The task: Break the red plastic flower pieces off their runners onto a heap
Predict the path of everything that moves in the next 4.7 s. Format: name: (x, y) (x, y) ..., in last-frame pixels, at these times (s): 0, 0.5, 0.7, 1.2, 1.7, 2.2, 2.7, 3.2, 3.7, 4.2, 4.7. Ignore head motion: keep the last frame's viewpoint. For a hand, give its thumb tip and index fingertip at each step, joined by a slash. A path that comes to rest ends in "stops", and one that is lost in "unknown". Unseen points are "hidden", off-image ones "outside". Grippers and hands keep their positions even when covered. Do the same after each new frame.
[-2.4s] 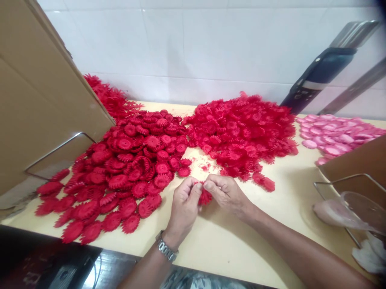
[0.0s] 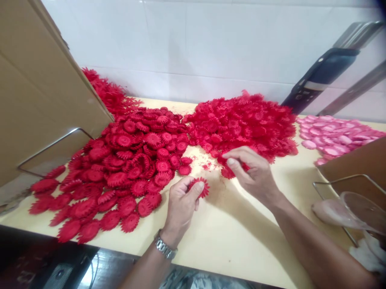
small stack of red plastic flower pieces: (201, 188) (202, 195) (208, 192) (205, 189) (200, 190) (198, 191) (196, 181) (211, 178) (216, 176) (219, 174) (207, 180)
left hand: (203, 181)/(199, 193) (202, 179)/(201, 196) (209, 184)/(207, 194) (208, 185)/(208, 188) (200, 181)/(197, 194) (200, 184)/(200, 192) (202, 179)/(200, 182) (214, 167)/(207, 179) (217, 172)/(216, 181) (214, 168)/(214, 176) (211, 165)/(206, 181)
right hand: (231, 160)/(225, 160) (205, 192)/(211, 193) (210, 181)/(214, 185) (260, 146)/(253, 136) (218, 174)/(214, 178) (208, 188)/(210, 188) (215, 181)/(211, 183) (221, 173)/(221, 175) (222, 170)/(220, 176) (256, 137)/(250, 140) (211, 174)/(215, 177)

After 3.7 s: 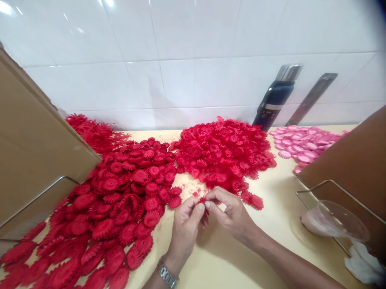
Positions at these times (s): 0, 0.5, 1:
small stack of red plastic flower pieces: (204, 208) (206, 205) (196, 215)
left hand: (204, 204)/(205, 213) (201, 200)/(203, 208) (197, 198)/(196, 215)
right hand: (208, 201)/(208, 207) (234, 162)/(231, 164) (198, 208)/(203, 210)

